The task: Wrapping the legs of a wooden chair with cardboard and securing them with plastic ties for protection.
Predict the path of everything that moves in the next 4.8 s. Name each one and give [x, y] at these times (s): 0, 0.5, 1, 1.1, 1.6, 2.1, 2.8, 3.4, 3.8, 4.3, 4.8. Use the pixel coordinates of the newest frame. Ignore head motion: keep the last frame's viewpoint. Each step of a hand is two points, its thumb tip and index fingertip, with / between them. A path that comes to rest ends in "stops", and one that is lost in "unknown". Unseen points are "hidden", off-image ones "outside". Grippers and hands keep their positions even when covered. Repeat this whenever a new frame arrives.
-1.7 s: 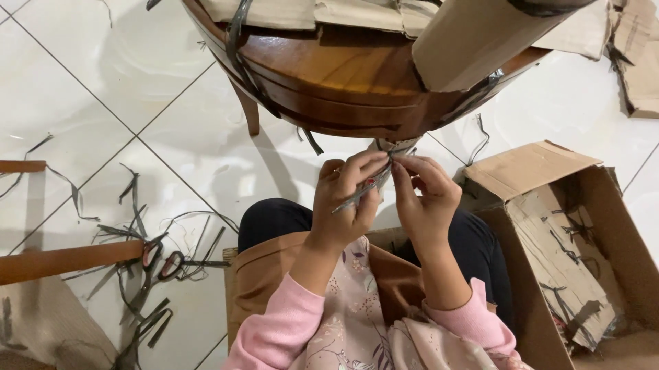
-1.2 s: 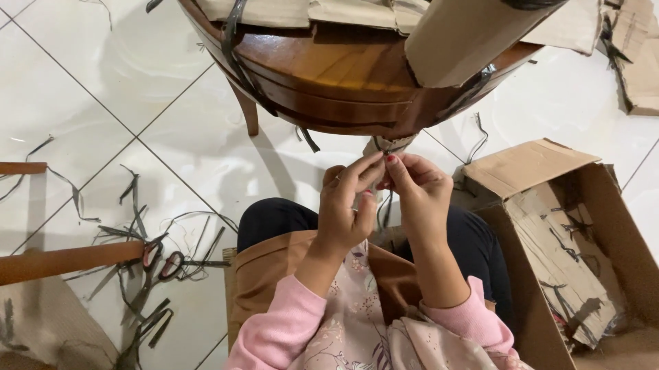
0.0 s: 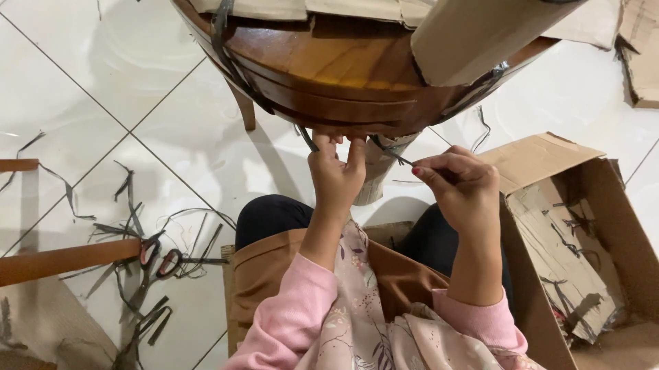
open cardboard box: [568, 249] [568, 249] [568, 249] [568, 249] [563, 261] [612, 315] [601, 315] [602, 319] [577, 287] [575, 280] [580, 284]
red plastic tie: hidden [573, 315] [573, 315] [573, 315] [573, 315] [573, 315] [573, 315] [567, 344] outside [597, 320] [605, 300]
corrugated cardboard strip: [566, 263] [566, 263] [566, 263] [566, 263] [566, 263] [566, 263] [583, 345] [525, 347] [601, 299] [582, 283] [562, 276]
tangled bunch of black plastic ties: hidden hidden [590, 322] [590, 322] [590, 322] [590, 322] [590, 322] [560, 319] [652, 315] [570, 282] [559, 268]
knotted black plastic tie: [386, 151] [370, 166] stops
left hand: [359, 139]/[344, 130] [383, 202]/[379, 211] [489, 269]/[498, 284] [508, 295]/[519, 310] [514, 313]/[548, 302] [542, 316]/[536, 323] [510, 332]/[511, 324] [524, 324]/[517, 326] [524, 304]/[531, 304] [515, 298]/[523, 301] [505, 302]/[513, 290]
right hand: [415, 167]/[418, 166] [494, 204]/[497, 190] [508, 272]/[518, 261] [509, 282]/[534, 267] [515, 307]/[514, 309] [555, 340]/[555, 332] [541, 336]/[550, 322] [515, 318]/[522, 316] [627, 317]/[626, 321] [536, 297]/[556, 284] [538, 277]/[563, 272]

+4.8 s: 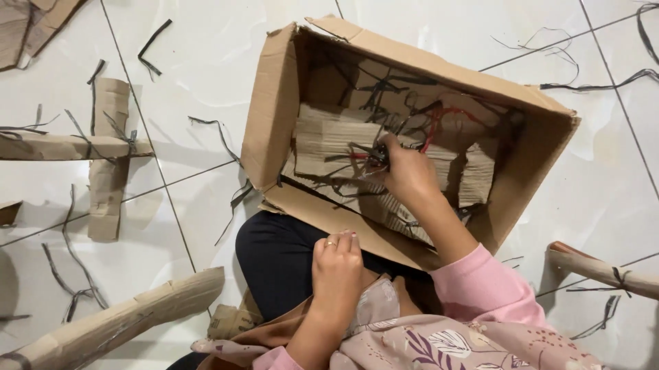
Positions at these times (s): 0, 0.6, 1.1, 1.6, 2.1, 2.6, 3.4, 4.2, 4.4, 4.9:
red plastic tie: [430, 132] [433, 153] [288, 283] [132, 355] outside outside outside [115, 319] [178, 275] [161, 289]
corrugated cardboard strip: [386, 154] [378, 189] [267, 306] outside outside outside outside outside outside outside
tangled bunch of black plastic ties: [376, 154] [373, 181] [258, 336] outside outside outside outside stops
left hand: [357, 254]/[354, 234] [361, 256]/[355, 243] [309, 283]/[298, 280] outside outside outside outside [203, 327]/[181, 332] [193, 338]/[160, 336] [122, 344]/[121, 335]
right hand: [376, 176]/[387, 145] [378, 206]/[369, 179] [264, 345]/[244, 331] [179, 365]/[165, 356] outside outside outside [135, 304]/[121, 311] [167, 275]/[161, 275] [135, 315]/[130, 325]

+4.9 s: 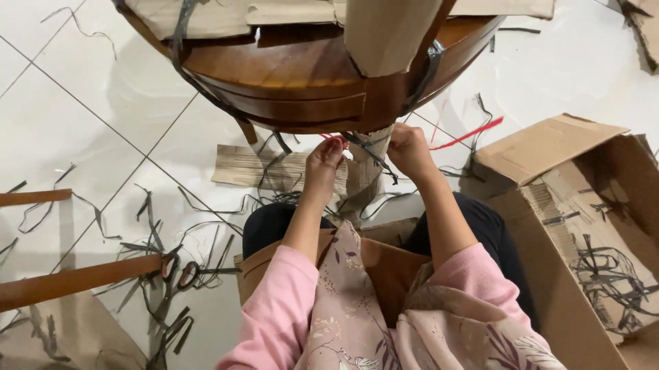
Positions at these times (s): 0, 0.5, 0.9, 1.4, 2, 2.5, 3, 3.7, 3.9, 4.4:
red plastic tie: [427, 147] [337, 169] [334, 173] [365, 198] [387, 185] [385, 200] [374, 198] [360, 186] [355, 182] [363, 187]
left hand: [340, 143]/[343, 139] [312, 176]/[322, 173] [305, 189]/[319, 186] [368, 215]/[380, 213] [366, 198]/[386, 188] [360, 182]/[370, 185] [369, 185]/[375, 189] [362, 189]/[363, 187] [356, 186]/[355, 185] [354, 200]/[363, 199]
right hand: [380, 140]/[377, 141] [380, 182]/[390, 159] [354, 163]/[382, 151] [379, 171]/[380, 148] [388, 188]/[380, 194] [408, 199]/[400, 185] [377, 219]/[366, 217] [387, 194]/[373, 188] [371, 195]/[363, 192] [371, 194]/[365, 191]

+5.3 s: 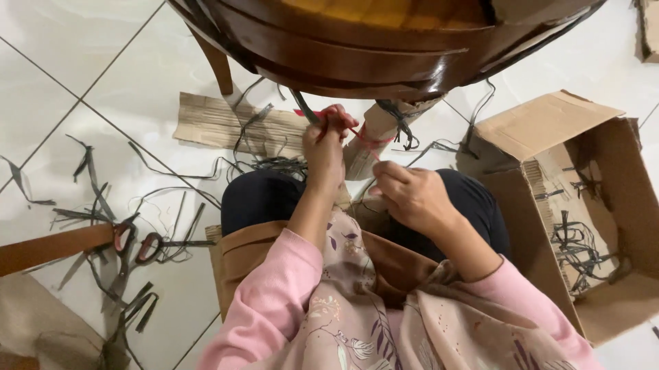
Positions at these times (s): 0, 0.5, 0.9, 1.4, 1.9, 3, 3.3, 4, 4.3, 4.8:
red plastic tie: [366, 142] [368, 136] [376, 136] [367, 120] [368, 124] [388, 136] [393, 148] [385, 136] [384, 133] [373, 134]
left hand: [330, 108]/[342, 117] [363, 131]/[354, 109] [357, 125]/[371, 138] [348, 99]/[363, 110] [374, 132]/[361, 113] [384, 141]/[376, 132] [377, 148]/[377, 146] [372, 141]/[374, 144] [377, 137]/[375, 127] [373, 141]/[372, 139]
right hand: [372, 184]/[382, 188] [392, 169]/[400, 173] [386, 183]/[394, 186] [386, 140]/[403, 160] [384, 137]/[392, 156] [378, 179]/[396, 189] [359, 176]/[367, 174] [381, 149]/[389, 137] [372, 143]/[380, 138] [372, 139]/[378, 140]

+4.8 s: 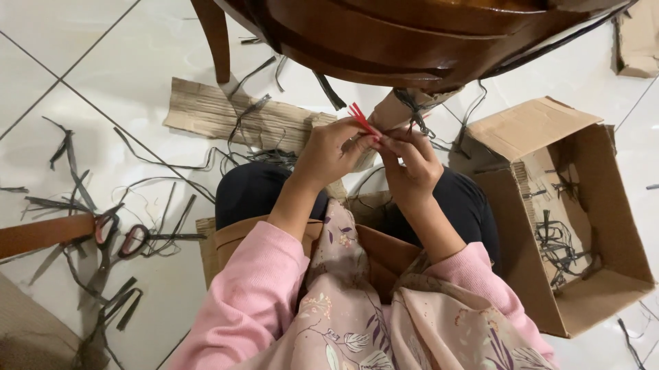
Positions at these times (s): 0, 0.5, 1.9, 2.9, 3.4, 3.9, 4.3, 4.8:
red plastic tie: [373, 132] [374, 134] [377, 137] [407, 126] stops
left hand: [377, 139]/[375, 137] [373, 135]/[371, 131] [371, 146]/[344, 110] [372, 237]/[372, 219] [351, 154]/[336, 129] [356, 150]/[346, 132] [356, 148]/[348, 130] [352, 220]/[346, 211]
right hand: [375, 137]/[382, 138] [374, 143]/[386, 137] [378, 143]/[378, 139] [398, 258]/[405, 222] [386, 164]/[398, 154] [356, 153]/[365, 136] [358, 149]/[371, 137] [329, 170]/[328, 166]

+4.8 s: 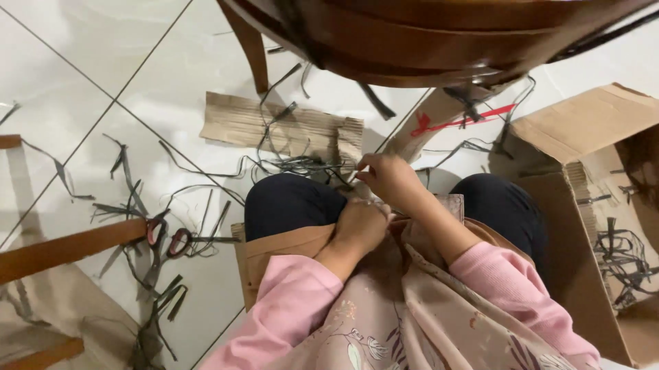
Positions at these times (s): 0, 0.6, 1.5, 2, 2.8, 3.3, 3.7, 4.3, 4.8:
thin black plastic tie: hidden hidden hidden [332, 172] [391, 186] [391, 178] [393, 174] [406, 175] [412, 154]
left hand: [387, 226]/[382, 216] [403, 205]/[403, 214] [404, 214]/[400, 214] [406, 214]/[398, 217] [365, 159]/[378, 163] [393, 189]/[394, 191] [387, 176]/[390, 181] [394, 180]/[399, 178] [380, 161]/[374, 145]
right hand: [363, 176]/[362, 172] [313, 167]/[322, 167] [340, 173]/[353, 159] [336, 170]/[343, 169] [407, 203]/[402, 202] [390, 160]/[386, 161] [404, 152]/[394, 158] [416, 173]/[416, 174] [415, 143]/[422, 135]

